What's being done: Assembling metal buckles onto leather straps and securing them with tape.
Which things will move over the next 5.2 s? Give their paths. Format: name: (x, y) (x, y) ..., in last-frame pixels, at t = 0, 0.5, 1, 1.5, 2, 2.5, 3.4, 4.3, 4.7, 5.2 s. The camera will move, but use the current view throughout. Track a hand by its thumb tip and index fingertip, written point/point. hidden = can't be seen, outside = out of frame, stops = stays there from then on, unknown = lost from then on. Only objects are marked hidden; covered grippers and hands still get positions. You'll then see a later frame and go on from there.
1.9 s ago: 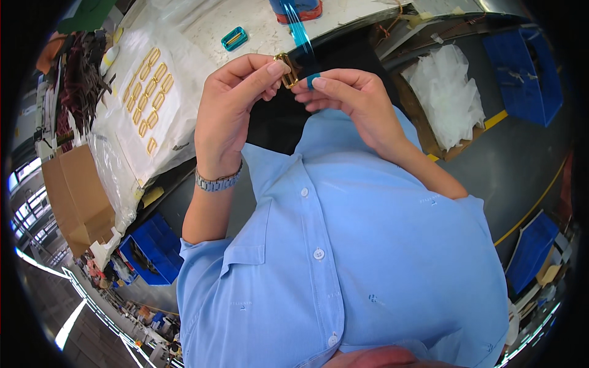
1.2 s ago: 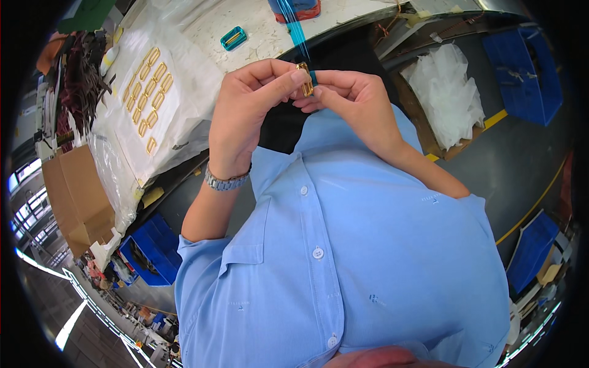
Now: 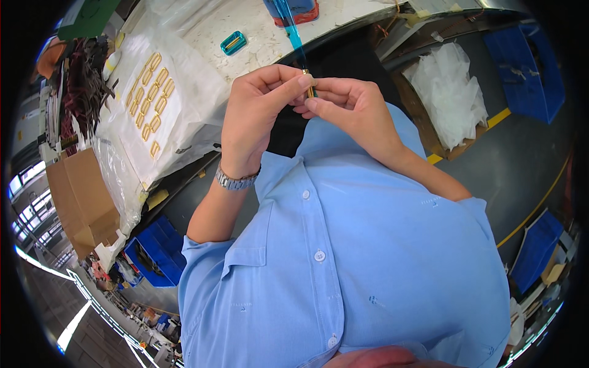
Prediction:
gold metal buckle: (308, 86) (314, 78) (316, 76) (312, 75) (310, 66) (299, 54) (285, 37) (286, 23) (284, 18) (283, 12)
strip of blue tape: (295, 40) (298, 37) (300, 38) (302, 37) (300, 36) (293, 30) (281, 12) stops
left hand: (307, 78)/(308, 81) (294, 74)/(300, 76) (309, 77)/(319, 78) (306, 71)/(317, 79) (305, 67)/(314, 76) (302, 74)/(303, 68) (285, 30)/(277, 53) (287, 47)/(283, 19) (282, 42)/(280, 23) (282, 22)/(287, 22)
right hand: (313, 100)/(300, 85) (316, 91)/(305, 84) (323, 85)/(309, 92) (318, 93)/(315, 72) (307, 80)/(303, 57) (303, 65)/(297, 64) (292, 55)/(279, 30) (288, 34)/(282, 29) (283, 26)/(280, 20) (295, 16)/(283, 17)

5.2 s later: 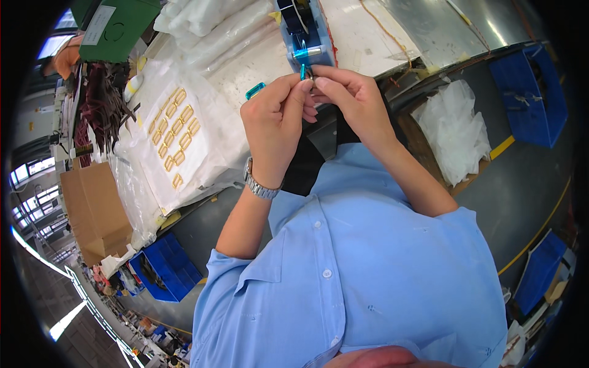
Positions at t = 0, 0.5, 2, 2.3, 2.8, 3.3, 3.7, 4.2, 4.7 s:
gold metal buckle: (307, 75) (308, 72) (252, 91) (256, 95) stops
gold metal buckle: (194, 127) (194, 127) (194, 127) (194, 127) (194, 127) (194, 127) (194, 127) (209, 117) (232, 103)
strip of blue tape: hidden hidden (301, 49) (301, 49) (299, 45) (314, 92) (318, 90) (335, 80) (336, 79)
left hand: (306, 83)/(310, 82) (306, 78)/(312, 83) (256, 101)/(242, 90) (258, 101)/(245, 85) (274, 35)/(290, 1) (260, 27)/outside (173, 135)/(172, 131) (200, 119)/(199, 118) (235, 106)/(241, 107)
right hand: (318, 79)/(306, 75) (314, 89)/(310, 68) (336, 66)/(327, 59) (319, 39)/(325, 45) (305, 46)/(311, 48) (323, 118)/(322, 123) (329, 110)/(326, 116) (345, 96)/(340, 97) (347, 101)/(341, 100)

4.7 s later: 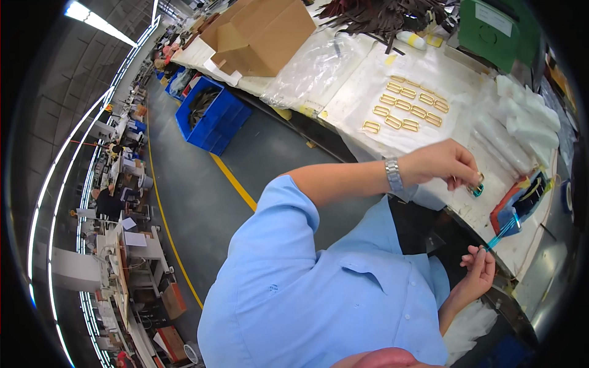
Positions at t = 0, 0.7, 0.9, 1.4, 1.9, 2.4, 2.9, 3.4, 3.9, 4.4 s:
gold metal buckle: (479, 178) (487, 240) (487, 241) (484, 249) (484, 237) (480, 245) (479, 241) (480, 241) (480, 241) (482, 235)
strip of blue tape: (497, 238) (498, 238) (498, 238) (497, 236) (492, 233) (499, 238) (499, 233) (497, 232) (496, 231) (499, 225)
left hand: (475, 180)/(472, 183) (485, 243)/(480, 244) (485, 242)/(481, 245) (485, 247)/(481, 250) (483, 239)/(478, 240) (486, 244)/(480, 245) (485, 240)/(478, 242) (481, 226)/(478, 229) (478, 236)/(476, 243) (479, 228)/(476, 238)
right hand: (483, 251)/(480, 246) (483, 252)/(481, 248) (483, 252)/(481, 248) (481, 253)/(482, 245) (476, 251)/(476, 240) (475, 256)/(476, 242) (473, 250)/(474, 239) (475, 250)/(474, 239) (480, 251)/(470, 244) (479, 243)/(487, 226)

